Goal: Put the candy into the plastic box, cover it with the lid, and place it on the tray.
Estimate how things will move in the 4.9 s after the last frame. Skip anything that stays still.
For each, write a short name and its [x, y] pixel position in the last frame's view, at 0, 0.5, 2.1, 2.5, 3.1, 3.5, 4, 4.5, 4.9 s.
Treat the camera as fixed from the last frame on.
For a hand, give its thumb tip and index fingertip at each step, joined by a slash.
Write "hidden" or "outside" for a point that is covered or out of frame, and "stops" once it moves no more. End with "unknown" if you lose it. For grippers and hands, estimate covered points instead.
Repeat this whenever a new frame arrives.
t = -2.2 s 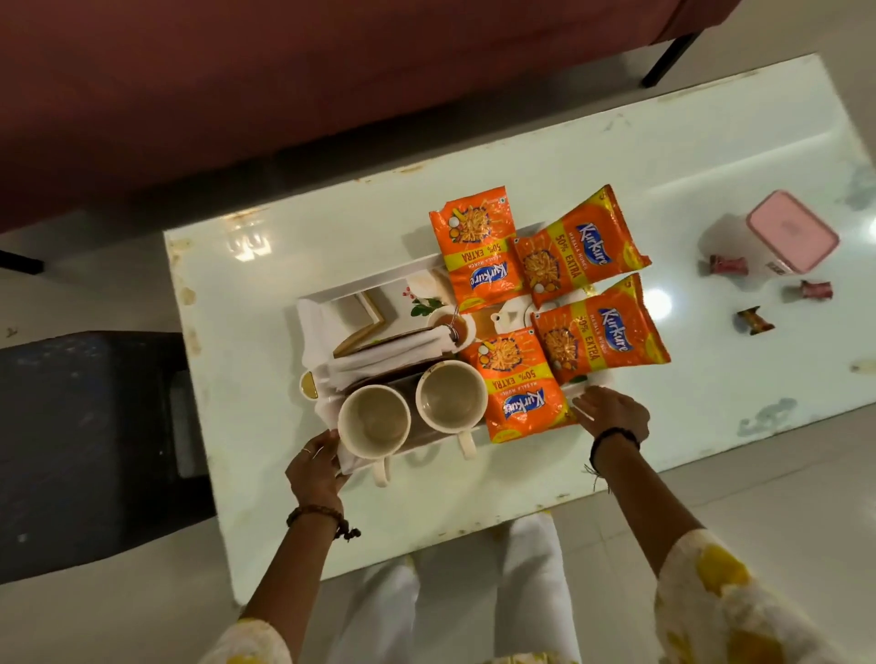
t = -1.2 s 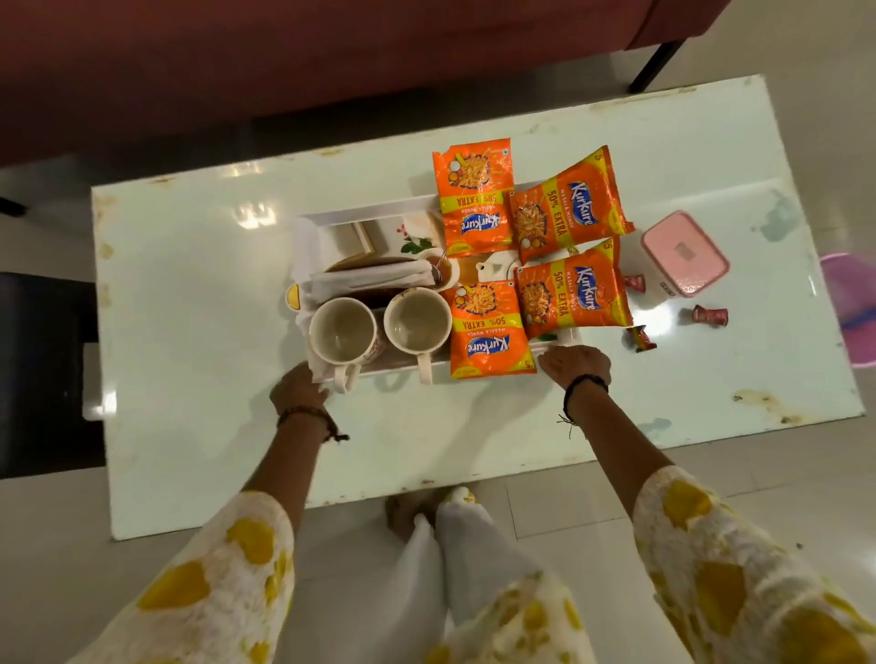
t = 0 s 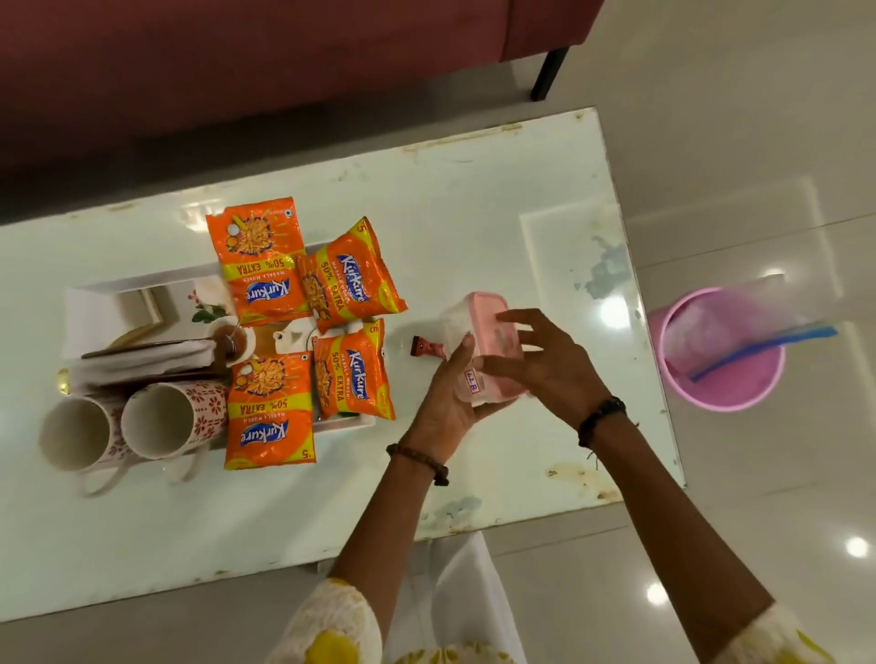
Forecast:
clear plastic box: [472, 352] [445, 374] hidden [421, 447] [421, 441] [433, 431] [436, 422] [451, 404] [462, 400]
pink plastic lid: [497, 342] [504, 308] [489, 313] [489, 313] [489, 313] [489, 313] [507, 340] [482, 400] [493, 392]
red wrapped candy: [521, 386] [521, 386] hidden [427, 415] [432, 405] [436, 398] [436, 392] hidden hidden
red wrapped candy: [428, 348] [428, 348] [428, 348] [428, 348] [416, 421] [445, 436] [447, 426] hidden hidden
gold and brown wrapped candy: hidden hidden hidden [429, 443] [435, 433] [439, 425] [438, 418] hidden hidden
left hand: [479, 333]/[491, 329] [425, 373]/[454, 353] unknown
right hand: [473, 361]/[493, 316] [524, 314]/[529, 303] unknown

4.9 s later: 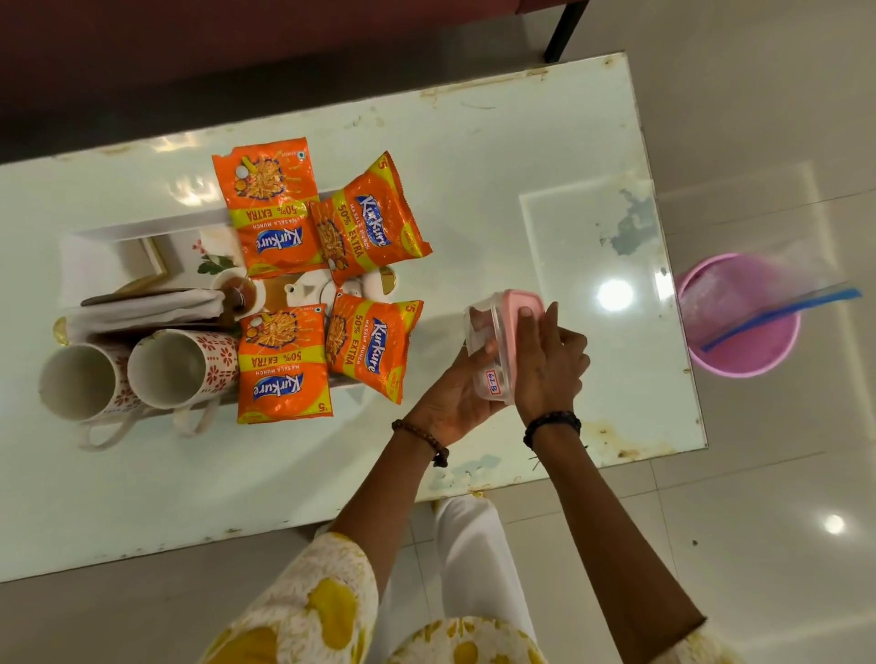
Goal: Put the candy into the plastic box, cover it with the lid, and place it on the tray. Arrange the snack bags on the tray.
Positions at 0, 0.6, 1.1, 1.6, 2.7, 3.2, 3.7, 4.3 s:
white printed serving tray: [230, 304] [230, 304] [230, 304] [230, 304] [230, 304] [244, 308] [259, 298] [242, 298]
clear plastic box: [489, 349] [465, 335] [275, 317] [100, 290] [168, 260] stops
pink plastic lid: [523, 340] [492, 323] [296, 309] [87, 276] [164, 251] stops
left hand: [507, 353]/[523, 331] [480, 361]/[474, 307] [163, 345]/[242, 269] [23, 303]/[42, 258] [40, 317]/[31, 302] [99, 399]/[87, 400] [120, 390]/[126, 383] [188, 476]/[195, 474]
right hand: [530, 310]/[556, 295] [492, 307]/[494, 291] [274, 306]/[342, 268] [89, 282]/[89, 275] [280, 293]/[294, 289] [366, 386]/[384, 375] [407, 370]/[417, 357] [406, 381]/[414, 368]

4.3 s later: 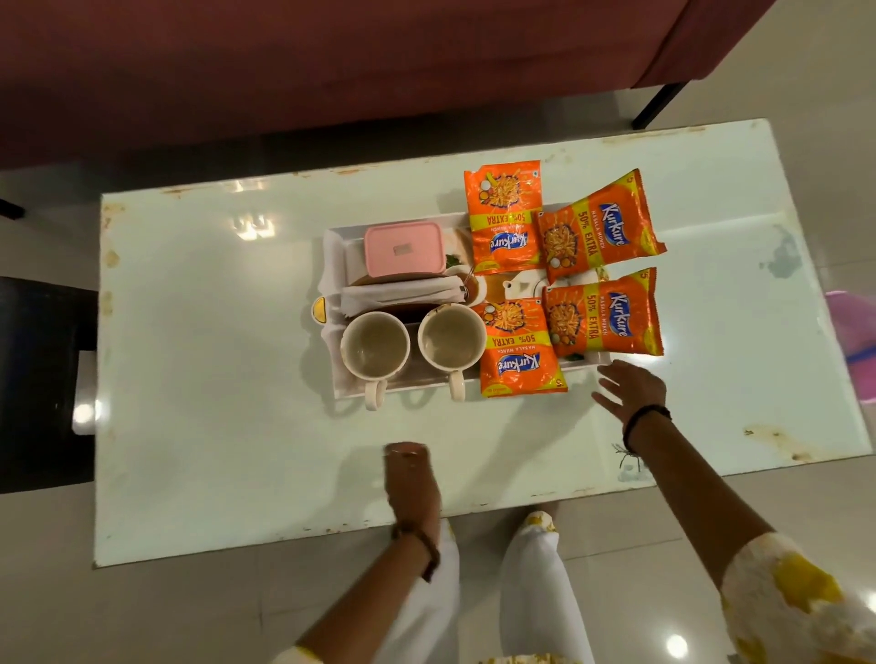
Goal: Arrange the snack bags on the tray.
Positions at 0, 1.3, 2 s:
orange Kurkure snack bag: [600, 227] [606, 233] [614, 242]
left hand: [419, 449]/[428, 448] [604, 249]/[583, 226] [526, 268]/[511, 222]
right hand: [617, 372]/[609, 365] [626, 229]/[656, 208] [584, 225]/[564, 183]

